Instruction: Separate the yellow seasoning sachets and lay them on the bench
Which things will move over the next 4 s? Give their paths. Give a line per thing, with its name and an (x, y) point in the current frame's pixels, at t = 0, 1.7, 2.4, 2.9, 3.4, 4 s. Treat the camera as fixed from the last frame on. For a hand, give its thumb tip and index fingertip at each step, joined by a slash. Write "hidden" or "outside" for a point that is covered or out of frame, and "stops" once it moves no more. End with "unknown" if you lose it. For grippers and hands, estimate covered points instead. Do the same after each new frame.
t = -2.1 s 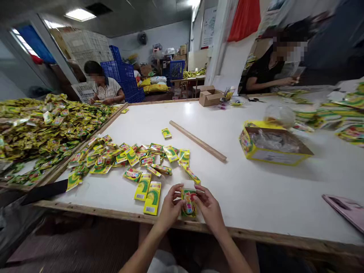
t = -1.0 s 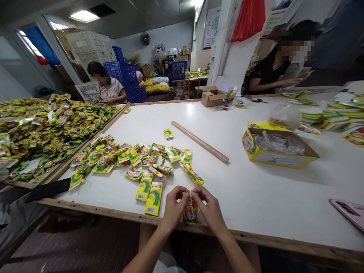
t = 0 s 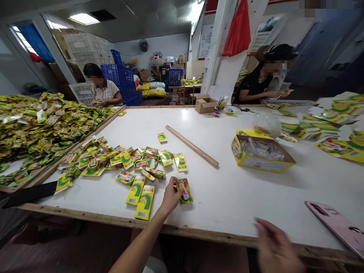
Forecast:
yellow-green seasoning packet: (145, 202) (145, 202) (168, 208) stops
left hand: (185, 187)/(181, 183) (164, 197)/(163, 189) (165, 200)/(160, 188) (169, 199)/(169, 196) stops

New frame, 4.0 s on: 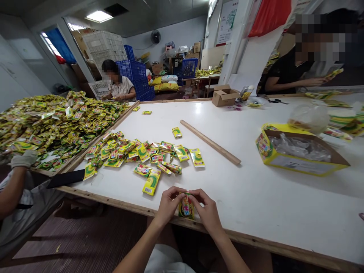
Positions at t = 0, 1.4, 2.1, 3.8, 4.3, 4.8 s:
yellow-green seasoning packet: (152, 182) (169, 190) (191, 205) hidden hidden hidden
yellow-green seasoning packet: (164, 168) (164, 168) (164, 168) (163, 170) (190, 200) (194, 205)
left hand: (186, 193)/(187, 192) (165, 187)/(168, 188) (189, 201)/(188, 190) (163, 177)/(171, 168) (189, 191)/(182, 182) (192, 193)/(188, 183)

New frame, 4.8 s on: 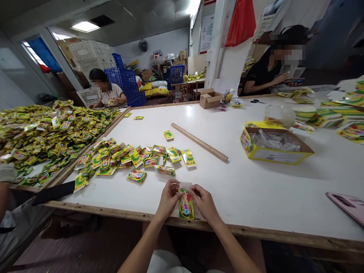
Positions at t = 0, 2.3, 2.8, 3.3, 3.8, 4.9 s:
yellow-green seasoning packet: (166, 171) (178, 181) (185, 196) (187, 203) (187, 204) hidden
yellow-green seasoning packet: (136, 176) (136, 176) (136, 176) (136, 176) (136, 176) (163, 186)
left hand: (185, 192)/(181, 183) (173, 182)/(175, 169) (184, 193)/(177, 181) (185, 193)/(184, 187) (186, 190)/(186, 190) (163, 189)/(158, 174)

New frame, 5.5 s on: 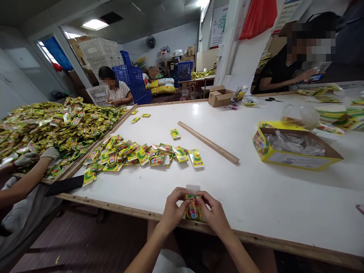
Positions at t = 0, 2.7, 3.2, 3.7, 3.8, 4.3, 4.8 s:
yellow-green seasoning packet: hidden hidden (170, 180) (186, 194) (192, 198) (196, 206) (194, 206)
yellow-green seasoning packet: hidden (170, 157) (178, 160) (205, 176) stops
bunch of yellow-green seasoning packets: (142, 155) (157, 155) (167, 156) stops
left hand: (190, 199)/(191, 194) (145, 157)/(142, 150) (161, 169)/(156, 160) unknown

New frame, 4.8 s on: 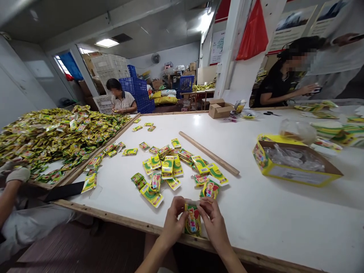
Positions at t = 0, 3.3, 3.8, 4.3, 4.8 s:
yellow-green seasoning packet: (155, 181) (158, 184) (177, 196) (195, 218) (193, 218)
left hand: (190, 210)/(189, 202) (154, 213)/(165, 191) (174, 195)/(176, 193) (190, 207)/(191, 200) (193, 207)/(190, 197)

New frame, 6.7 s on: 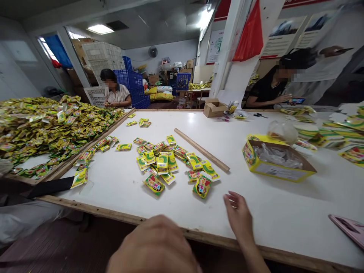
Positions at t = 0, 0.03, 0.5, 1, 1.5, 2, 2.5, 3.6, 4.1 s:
yellow-green seasoning packet: (201, 187) (201, 187) (191, 203) (189, 213) (189, 212) (188, 214) (189, 212) (196, 215) hidden
right hand: (228, 196)/(232, 195) (219, 191)/(225, 191) (196, 198)/(201, 190) (192, 203)/(191, 200) (194, 201)/(195, 191) (190, 202)/(191, 198) (192, 194)/(190, 198) (207, 211)/(205, 203) outside

